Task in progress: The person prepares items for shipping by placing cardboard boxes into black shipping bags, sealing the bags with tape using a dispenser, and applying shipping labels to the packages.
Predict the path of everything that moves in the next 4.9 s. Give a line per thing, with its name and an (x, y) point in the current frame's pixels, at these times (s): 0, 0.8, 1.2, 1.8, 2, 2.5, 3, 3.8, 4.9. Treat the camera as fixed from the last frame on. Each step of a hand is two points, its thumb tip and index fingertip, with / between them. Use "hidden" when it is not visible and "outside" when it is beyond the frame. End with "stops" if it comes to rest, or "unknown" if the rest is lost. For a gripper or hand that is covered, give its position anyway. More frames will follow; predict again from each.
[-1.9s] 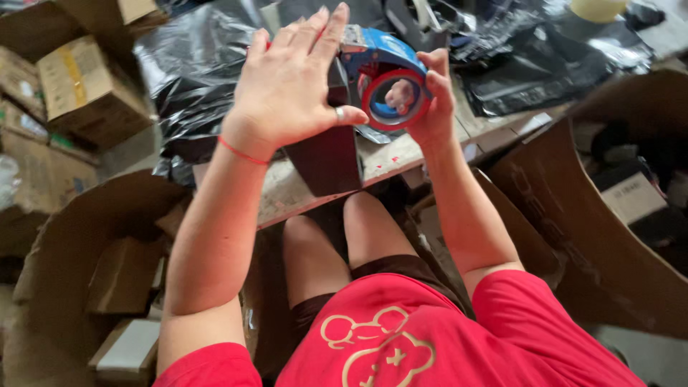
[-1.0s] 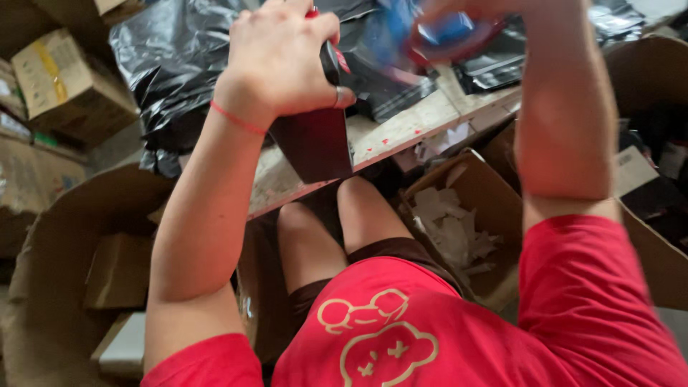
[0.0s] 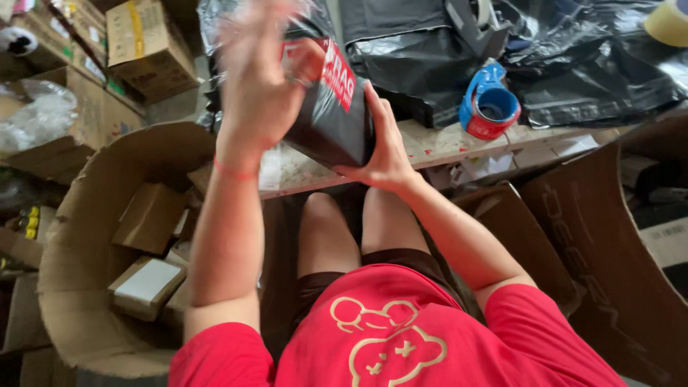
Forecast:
black wrapped package with red fragile tape: (317, 102) (362, 142) (349, 139) stops
white shipping label with barcode: (270, 167) (270, 167) (270, 167) (271, 148) (242, 139) (291, 150) (357, 167) (373, 166) (329, 118)
left hand: (332, 52)/outside (288, 120)/(294, 130) (301, 174)/(296, 155) (257, 150)/(248, 153) (241, 159)/(240, 165) (275, 169)/(274, 169) (332, 187)/(309, 171) (356, 195)/(349, 187) (290, 142)/(288, 144)
right hand: (336, 170)/(369, 83) (362, 176)/(366, 152) (360, 176)/(364, 152) (364, 177)/(366, 149) (354, 183)/(361, 155) (344, 194)/(354, 185) (371, 190)/(378, 183) (370, 194)/(372, 183) (381, 96)/(379, 92)

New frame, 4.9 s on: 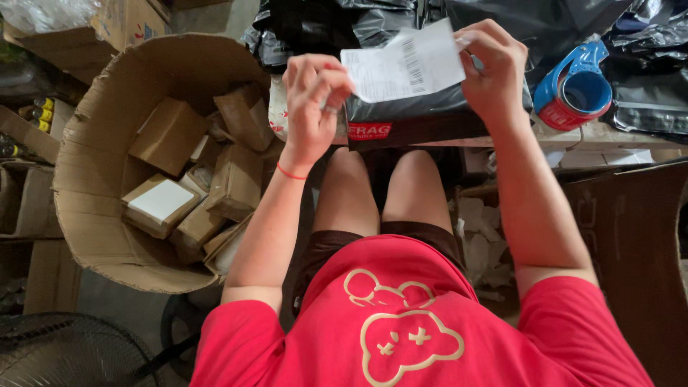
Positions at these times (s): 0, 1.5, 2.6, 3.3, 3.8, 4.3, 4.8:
black wrapped package with red fragile tape: (430, 108) (455, 94) (457, 96) (463, 107) (465, 142) hidden hidden
white shipping label with barcode: (403, 65) (413, 91) (420, 67) (404, 67) (415, 129) hidden hidden
white label backing paper: hidden hidden (452, 119) (459, 116) (372, 17) (453, 145) (441, 146)
left hand: (349, 86)/(347, 87) (390, 148)/(377, 66) (447, 150)/(443, 153) (442, 83)/(466, 62) (361, 37)/(356, 1) (433, 100)/(443, 75) (410, 148)/(417, 109)
right hand: (463, 48)/(463, 43) (500, 222)/(502, 223) (459, 114)/(473, 70) (490, 105)/(502, 71) (472, 176)/(449, 124) unknown

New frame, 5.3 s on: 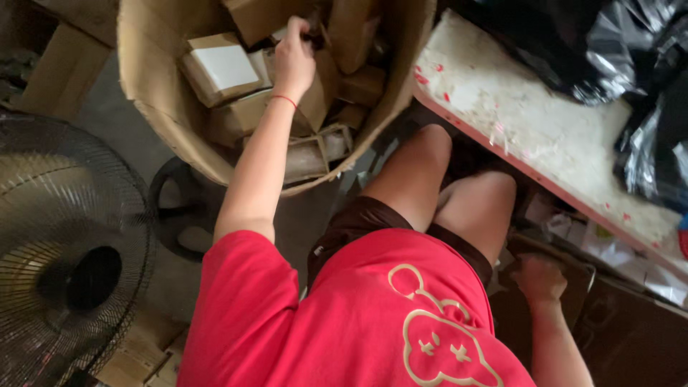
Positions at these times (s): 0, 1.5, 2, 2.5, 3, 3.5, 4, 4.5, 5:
blue tape dispenser with red tape: (683, 236) (683, 236) (683, 236) (683, 236) (683, 236) (683, 236) (683, 236) (683, 236) outside
brown cardboard box: (312, 81) (634, 190) (659, 171) (621, 175) (636, 149) (627, 149) (634, 153) (628, 155) (641, 153)
white folded shipping label: hidden (660, 182) (675, 213) (409, 127) (468, 131) (457, 64) (445, 47) (450, 56) (439, 54)
left hand: (314, 39)/(309, 27) (551, 213)/(603, 250) (664, 194)/outside (571, 131)/(610, 109) (471, 94)/(494, 81) (445, 64)/(455, 38) (477, 74)/(443, 12) (481, 105)/(496, 92) (576, 109)/(605, 100)
right hand: (512, 270)/(527, 266) outside outside outside outside outside outside outside outside

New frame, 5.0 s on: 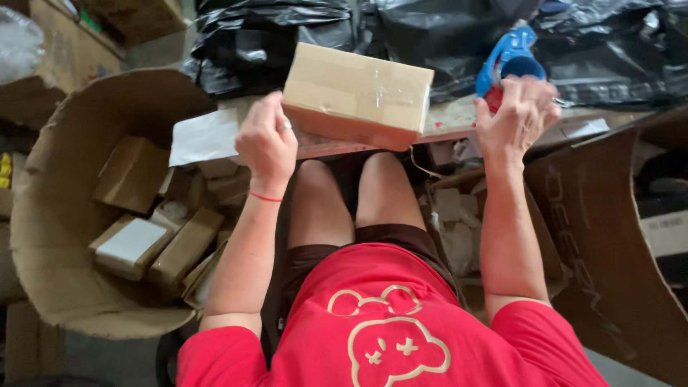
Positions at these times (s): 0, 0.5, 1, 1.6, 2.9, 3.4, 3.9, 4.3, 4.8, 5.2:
blue tape dispenser with red tape: (512, 67) (542, 85) stops
brown cardboard box: (357, 97) (362, 102) (350, 128) (524, 192) (496, 168) (495, 169) (489, 169) (460, 141) (467, 116) (477, 109)
black plastic shipping bag: (435, 38) (435, 38) (435, 38) (435, 38) (448, 34) (439, 30) (447, 31) (435, 21) (424, 1) (410, 10)
left hand: (282, 109)/(287, 93) (339, 64)/(337, 23) (353, 137)/(325, 92) (449, 20)/outside (424, 97)/(437, 90) (423, 95)/(414, 78) (397, 66)/(400, 25) (377, 83)/(400, 57) (378, 105)/(397, 44) (393, 97)/(416, 74)
right hand: (485, 99)/(511, 81) (476, 110)/(489, 101) (399, 171)/(433, 106) (601, 221)/(571, 162) (558, 206)/(538, 180) (561, 205)/(539, 181) (560, 198)/(531, 171) (541, 147)/(500, 130) (533, 153)/(517, 130) (528, 159)/(517, 133)

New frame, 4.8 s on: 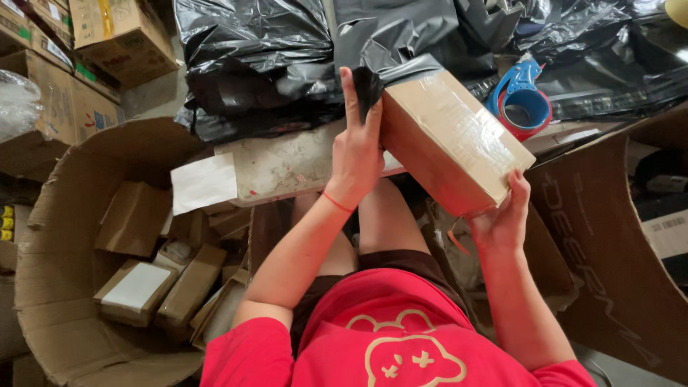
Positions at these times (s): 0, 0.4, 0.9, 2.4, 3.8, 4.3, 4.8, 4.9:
brown cardboard box: (451, 142) (460, 136) (432, 139) (344, 150) (394, 136) (379, 129) (371, 129) (376, 134)
black plastic shipping bag: (398, 45) (386, 56) (386, 63) (328, 76) (356, 87) (285, 131) (385, 178) (388, 180)
left hand: (366, 139)/(378, 84) (379, 133)/(398, 112) (378, 152)/(360, 131) (322, 153)/(306, 124) (354, 196)/(347, 201) (354, 164)/(332, 124) (329, 143)/(335, 113) (314, 144)/(323, 119)
right hand: (519, 173)/(501, 151) (514, 179)/(501, 155) (489, 184)/(461, 159) (420, 181)/(416, 165) (456, 176)/(434, 152) (453, 194)/(449, 127) (436, 137)/(440, 124) (437, 132)/(440, 120)

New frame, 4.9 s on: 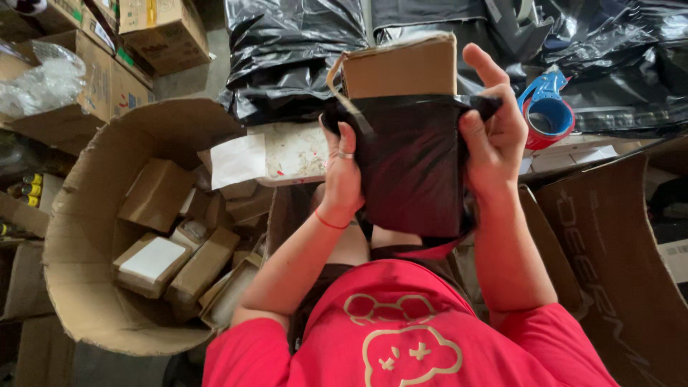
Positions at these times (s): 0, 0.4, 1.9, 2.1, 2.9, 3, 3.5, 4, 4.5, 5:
brown cardboard box: (403, 118) (413, 137) hidden hidden hidden hidden hidden hidden hidden hidden
black plastic shipping bag: (411, 163) (408, 193) (410, 59) (404, 22) (396, 107) (396, 110) (395, 108) (397, 100) (400, 111) (402, 109)
left hand: (342, 126)/(351, 105) (341, 144)/(353, 139) unknown
right hand: (466, 114)/(468, 105) (478, 146)/(476, 131) (502, 16)/(512, 12) (497, 34)/(501, 26) (455, 179)/(449, 174) (430, 180)/(424, 176) (366, 203)/(367, 197) (417, 165)/(416, 168) (449, 170)/(457, 170) (459, 178)/(455, 179)

